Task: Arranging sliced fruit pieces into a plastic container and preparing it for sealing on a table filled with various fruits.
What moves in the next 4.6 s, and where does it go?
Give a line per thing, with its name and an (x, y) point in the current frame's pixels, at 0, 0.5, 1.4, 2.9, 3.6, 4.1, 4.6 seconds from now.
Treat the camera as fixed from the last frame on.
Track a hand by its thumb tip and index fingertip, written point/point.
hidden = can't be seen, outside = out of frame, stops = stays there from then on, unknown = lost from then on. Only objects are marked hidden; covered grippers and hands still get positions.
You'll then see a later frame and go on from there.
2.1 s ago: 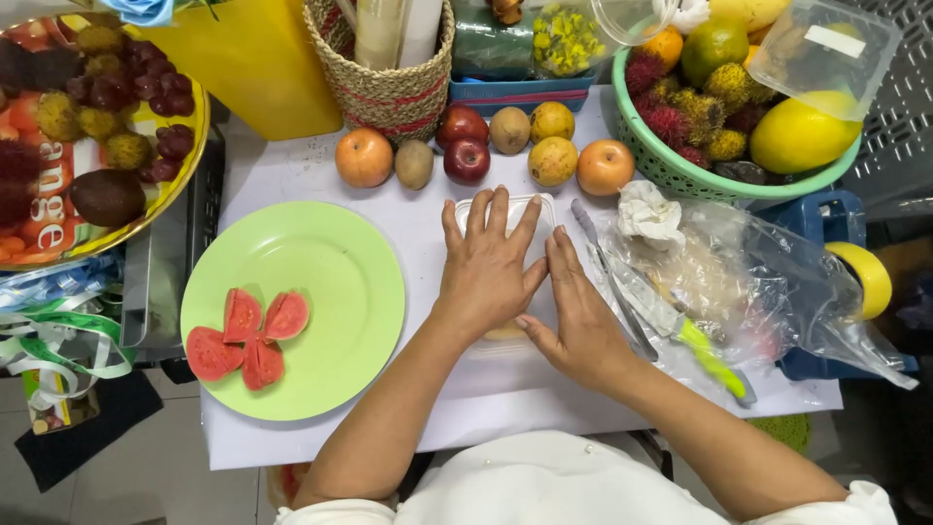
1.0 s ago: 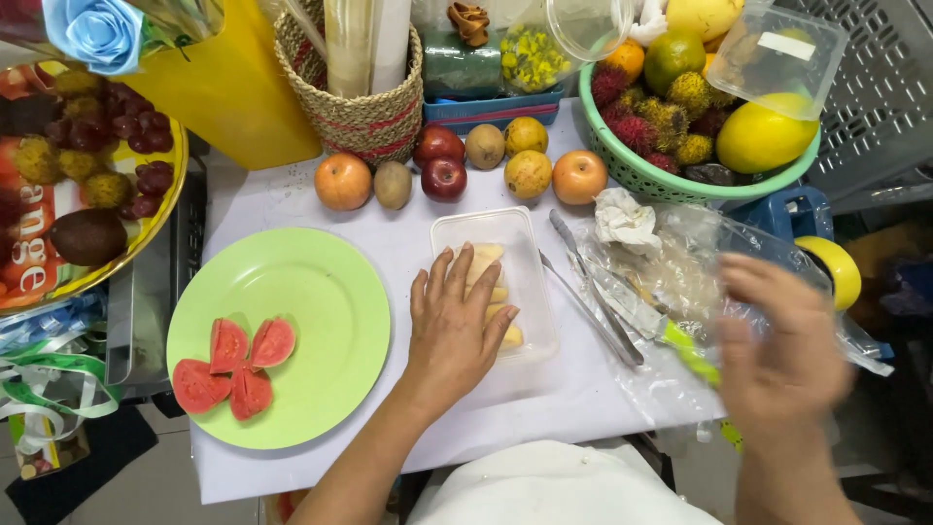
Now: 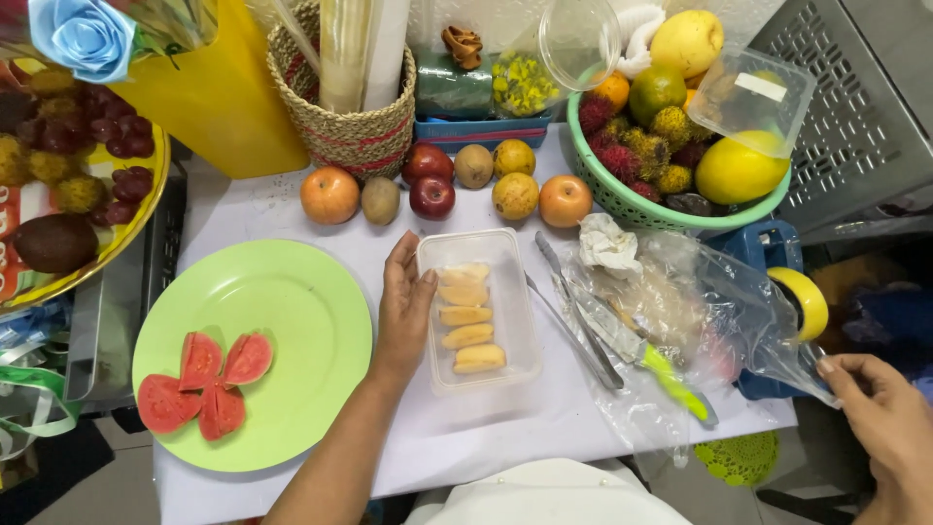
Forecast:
left hand: (430, 274)/(409, 236) (427, 275)/(407, 237) (431, 273)/(414, 237) (433, 273)/(421, 240) stops
right hand: (824, 362)/(824, 368) (840, 362)/(845, 367) (835, 385)/(839, 388) (834, 386)/(845, 386) (832, 383)/(844, 387) (832, 394)/(848, 394) unknown

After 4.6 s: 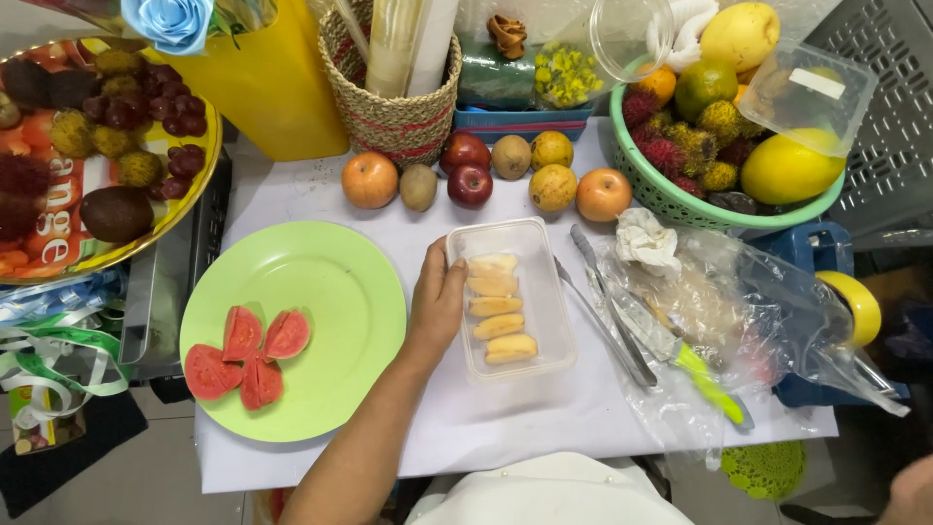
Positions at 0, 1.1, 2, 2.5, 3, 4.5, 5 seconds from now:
strip of clear tape: hidden (549, 248) (545, 247) (545, 246) (544, 249) (535, 234) (535, 234)

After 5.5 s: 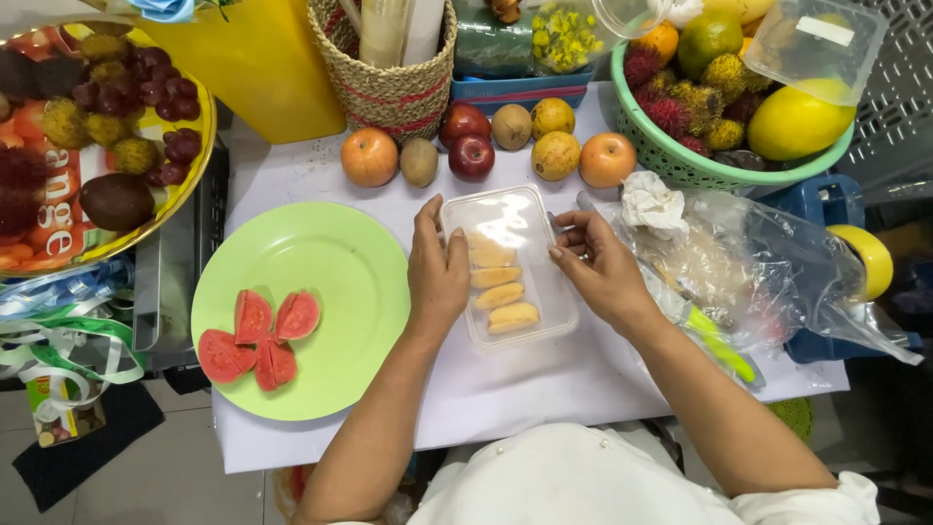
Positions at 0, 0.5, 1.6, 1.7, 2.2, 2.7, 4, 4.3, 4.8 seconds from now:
left hand: (451, 233)/(438, 201) (532, 343)/(523, 286) (498, 253)/(480, 212) (489, 241)/(471, 202) (474, 247)/(459, 209) stops
right hand: (554, 249)/(561, 219) (564, 333)/(561, 319) outside outside (904, 316)/(887, 306) (887, 324)/(887, 322) (907, 342)/(914, 333) (916, 353)/(923, 340) (903, 351)/(905, 339)

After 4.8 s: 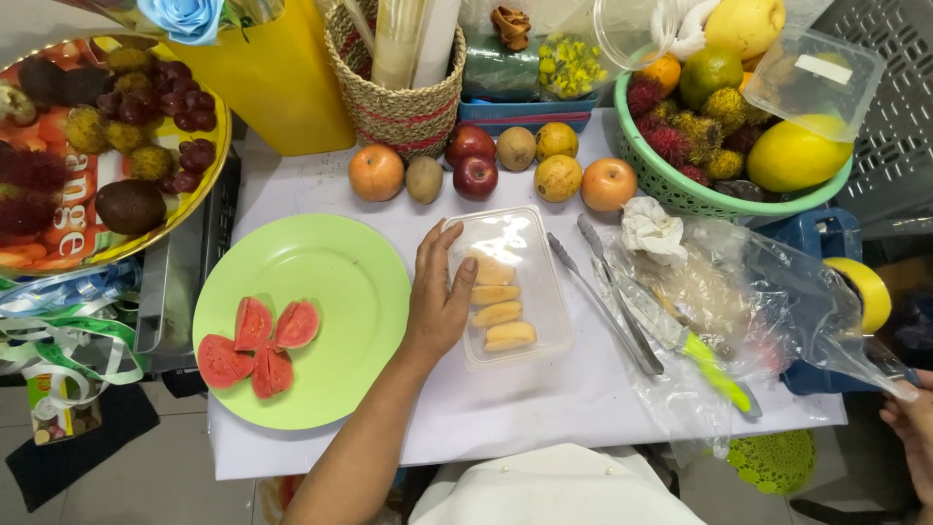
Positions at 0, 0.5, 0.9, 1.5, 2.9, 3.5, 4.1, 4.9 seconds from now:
right hand: (901, 386)/(903, 373) (901, 390)/(905, 369) (901, 383)/(909, 367) (900, 386)/(914, 363) (912, 370)/(902, 378) (900, 381)/(905, 379) (889, 389)/(897, 374) (889, 385)/(908, 373)

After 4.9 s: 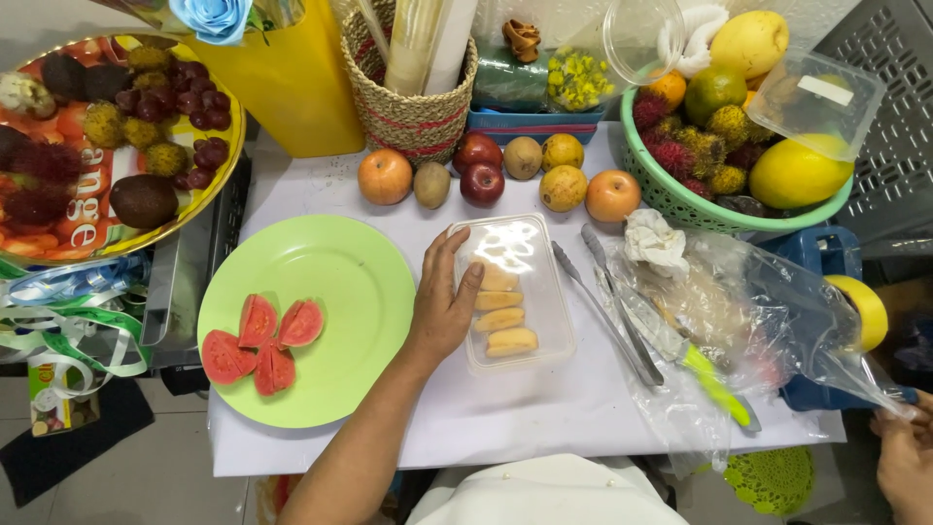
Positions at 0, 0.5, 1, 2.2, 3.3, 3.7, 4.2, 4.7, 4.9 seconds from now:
strip of clear tape: hidden hidden hidden (555, 286) (578, 277) (575, 278) (569, 280) stops
left hand: (475, 266)/(468, 232) (477, 265)/(468, 231) (477, 262)/(464, 226) (547, 291)/(549, 292) (523, 278)/(510, 235) (488, 260)/(478, 229) (484, 265)/(480, 231) stops

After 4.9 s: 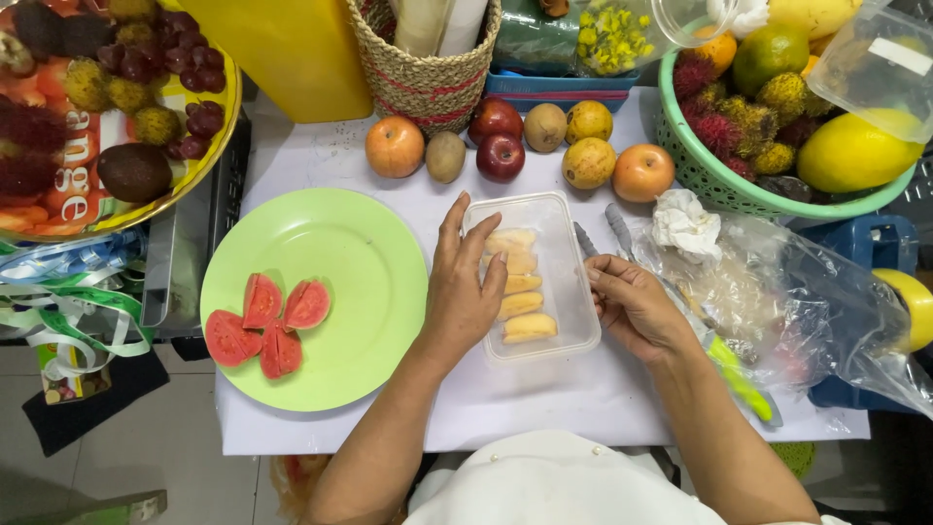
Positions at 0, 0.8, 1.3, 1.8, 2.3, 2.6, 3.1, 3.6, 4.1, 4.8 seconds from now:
clear lidded plastic container with fruit slices: (531, 276) (528, 278) (529, 279) (528, 278) (529, 280) (529, 278) (528, 278) (528, 278) (530, 281) (549, 273)
left hand: (498, 254)/(498, 215) (494, 258)/(498, 215) (497, 258)/(497, 214) (495, 258)/(497, 215) (494, 258)/(496, 215) (495, 259)/(495, 216) (494, 259)/(495, 215) (495, 257)/(496, 213) (495, 253)/(492, 212) (465, 229)/(461, 244)
right hand: (585, 275)/(582, 274) (583, 281)/(575, 258) (586, 280)/(582, 279) (597, 286)/(582, 289) (614, 308)/(598, 294) (596, 305)/(586, 270) (568, 331)/(585, 266) (569, 330)/(582, 268) (576, 352)/(609, 273) (623, 299)/(647, 259)

